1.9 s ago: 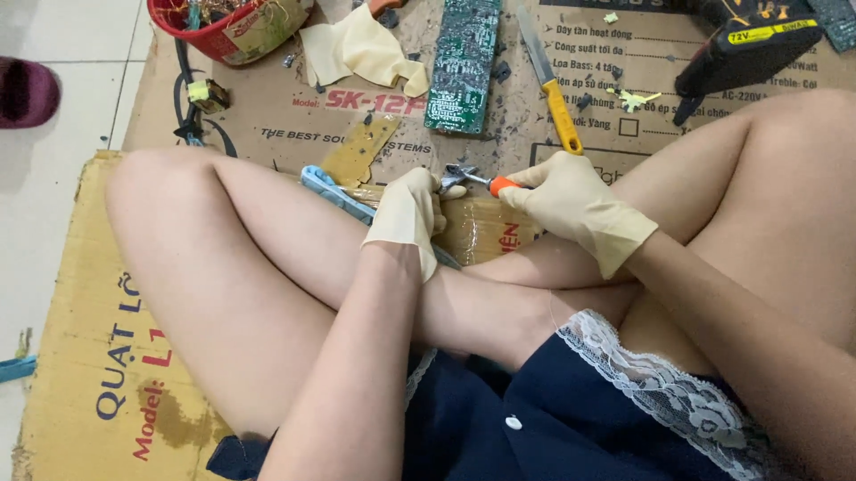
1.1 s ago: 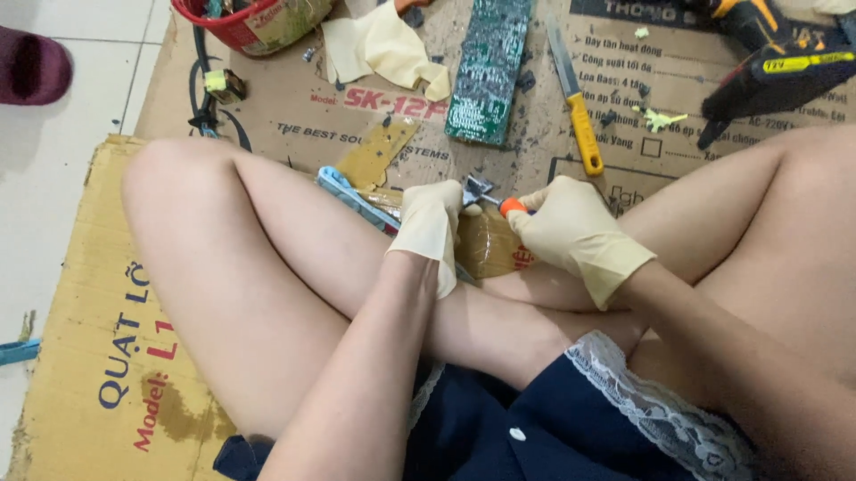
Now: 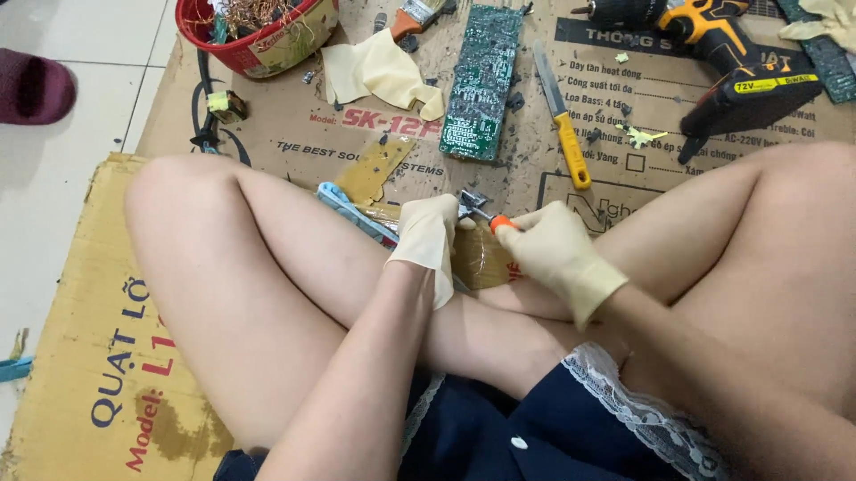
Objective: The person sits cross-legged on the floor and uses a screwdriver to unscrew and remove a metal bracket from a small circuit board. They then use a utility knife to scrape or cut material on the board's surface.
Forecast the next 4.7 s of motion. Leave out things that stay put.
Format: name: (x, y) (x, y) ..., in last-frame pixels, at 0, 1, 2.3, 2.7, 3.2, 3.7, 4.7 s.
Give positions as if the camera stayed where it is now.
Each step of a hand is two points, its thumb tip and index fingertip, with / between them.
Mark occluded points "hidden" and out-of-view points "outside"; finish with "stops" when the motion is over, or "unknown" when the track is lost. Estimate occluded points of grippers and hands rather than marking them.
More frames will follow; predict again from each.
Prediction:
left hand: (451, 212)/(461, 218) (454, 209)/(458, 222) (463, 205)/(456, 223) stops
right hand: (500, 231)/(505, 232) (497, 229)/(506, 223) (501, 230)/(511, 225) (503, 234)/(520, 222) (507, 233)/(517, 225) (511, 231)/(512, 229) (502, 241)/(512, 240)

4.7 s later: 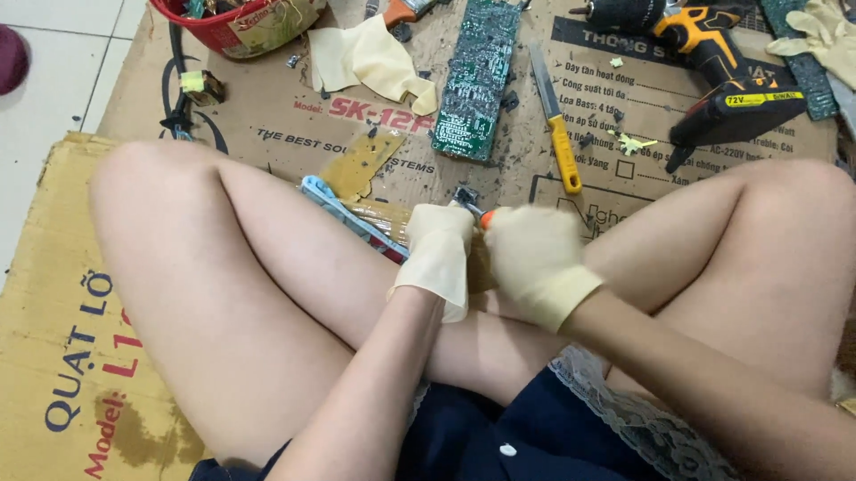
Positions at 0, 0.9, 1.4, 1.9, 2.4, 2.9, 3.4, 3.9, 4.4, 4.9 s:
orange and blue screwdriver: (490, 220) (533, 186) (525, 156) (537, 156) (539, 176) (531, 173) (531, 173) (533, 158) (525, 238) (524, 234)
small silver metal bracket with components: (464, 199) (461, 202) (475, 171) (492, 169) (439, 127) (405, 149) (452, 168) (485, 212) stops
left hand: (460, 205)/(454, 224) (451, 209)/(471, 227) (477, 183)/(466, 199) (491, 181)/(485, 192) (430, 142)/(455, 165) (400, 161)/(428, 183) (443, 177)/(462, 204) (476, 221)/(481, 238) (481, 231)/(473, 242) (480, 214)/(464, 233)
right hand: (497, 244)/(507, 244) (529, 184)/(525, 204) (486, 175)/(509, 192) (505, 162)/(519, 190) (583, 138)/(556, 167) outside (565, 137)/(552, 143) (522, 166)/(537, 163) (528, 248)/(524, 230) (527, 246)/(524, 230)

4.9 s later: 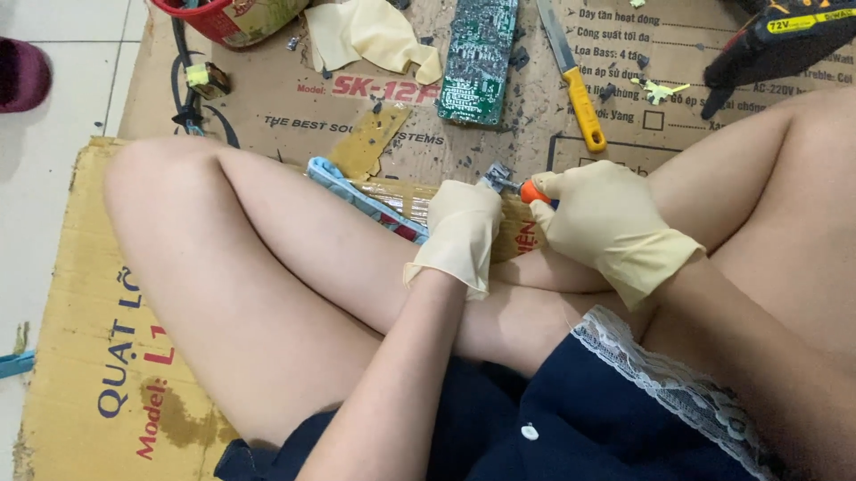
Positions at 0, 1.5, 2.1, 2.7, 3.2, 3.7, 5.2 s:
orange and blue screwdriver: (532, 192) (539, 169) (541, 194) (535, 196) (541, 190) (536, 195) (530, 198)
left hand: (487, 178)/(473, 200) (483, 193)/(478, 214) (484, 186)/(483, 212) (482, 188)/(481, 214) (481, 187)/(475, 210) (479, 196)/(480, 215) (485, 185)/(491, 220)
right hand: (536, 205)/(533, 188) (541, 177)/(538, 156) (545, 210)/(551, 194) (551, 197)/(547, 184) (560, 205)/(545, 179) (550, 198)/(552, 192) (530, 213)/(531, 184)

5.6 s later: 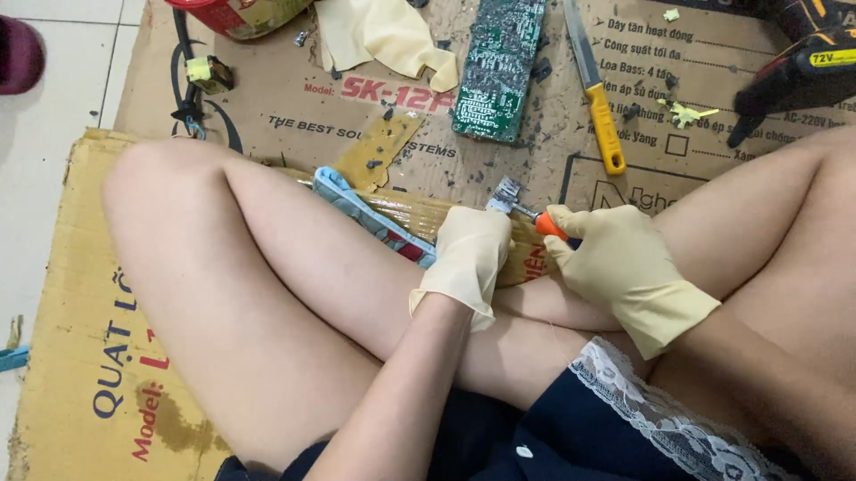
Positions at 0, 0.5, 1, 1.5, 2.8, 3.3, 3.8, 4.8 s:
orange and blue screwdriver: (548, 224) (537, 222) (547, 222) (510, 207) (658, 158) (613, 178) (606, 168) (594, 184)
small silver metal bracket with components: (503, 196) (501, 195) (503, 196) hidden (530, 130) (520, 153) (510, 212) (514, 200)
left hand: (496, 211)/(495, 235) (499, 208)/(498, 235) (497, 210)/(489, 229) (502, 213)/(500, 229) (512, 158)/(527, 179) (508, 169)/(518, 201) (527, 209)/(509, 239) (493, 213)/(486, 196)
right hand: (548, 242)/(553, 213) (551, 236)/(539, 203) (555, 236)/(543, 205) (526, 218)/(516, 200) (640, 171)/(657, 140) (602, 182)/(616, 184) (595, 187)/(614, 172) (592, 191)/(592, 176)

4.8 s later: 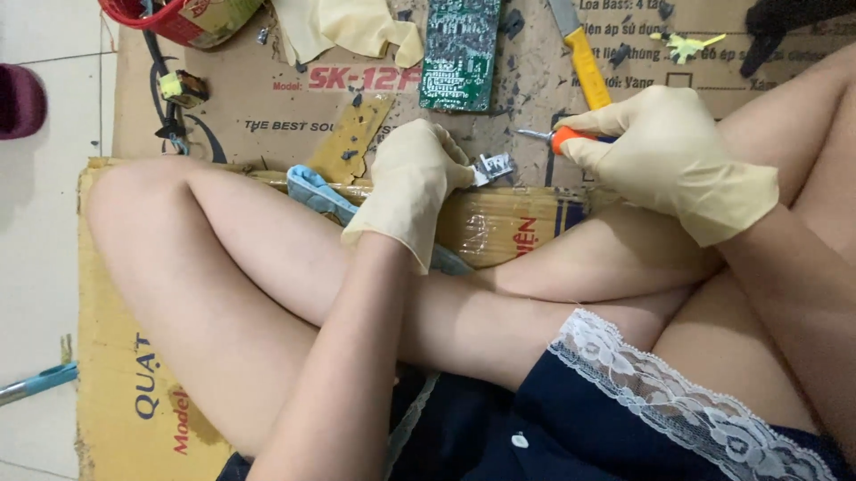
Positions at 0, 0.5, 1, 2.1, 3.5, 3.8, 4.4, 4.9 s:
orange and blue screwdriver: (568, 139) (543, 169) (537, 174) (533, 176) (523, 170) (533, 177) stops
right hand: (565, 148)/(567, 130) (539, 173)/(547, 161) (534, 180)/(542, 168) (529, 185)/(542, 182) (522, 182)/(537, 183) (531, 184)/(537, 176) (530, 180)/(542, 175) (532, 179)/(544, 185)

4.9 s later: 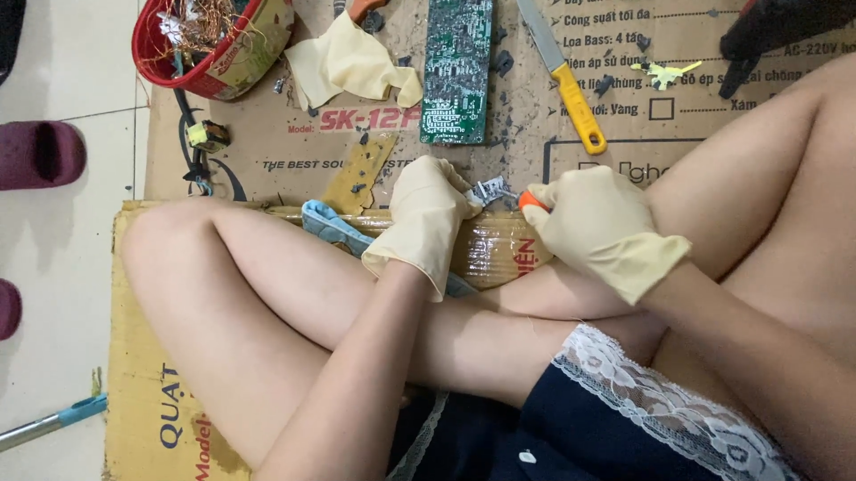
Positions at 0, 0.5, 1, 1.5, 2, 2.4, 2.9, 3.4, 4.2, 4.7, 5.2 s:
orange and blue screwdriver: (530, 202) (526, 202) (529, 197) (537, 194) (534, 198) (539, 206) (545, 209) (496, 181) (510, 150) (499, 179) (550, 173)
small silver metal bracket with components: (486, 192) (485, 192) (486, 192) (488, 190) (486, 192) (486, 194) (487, 196) (452, 163) (456, 147) (455, 162) (470, 191)
left hand: (474, 211)/(462, 195) (476, 210)/(463, 195) (473, 211)/(462, 195) (476, 211)/(461, 194) (474, 210)/(461, 194) (475, 209)/(459, 192) (474, 211)/(461, 195) (453, 153)/(455, 168) (443, 149)/(430, 162) (443, 161)/(440, 166) (463, 200)/(442, 200)
right hand: (525, 208)/(538, 212) (523, 208)/(532, 207) (527, 204)/(539, 206) (531, 202)/(541, 202) (531, 209)/(538, 206) (534, 211)/(540, 207) (540, 214)/(549, 209) (519, 180)/(514, 131) (520, 197)/(511, 152) (527, 194)/(511, 166) (551, 186)/(552, 167)

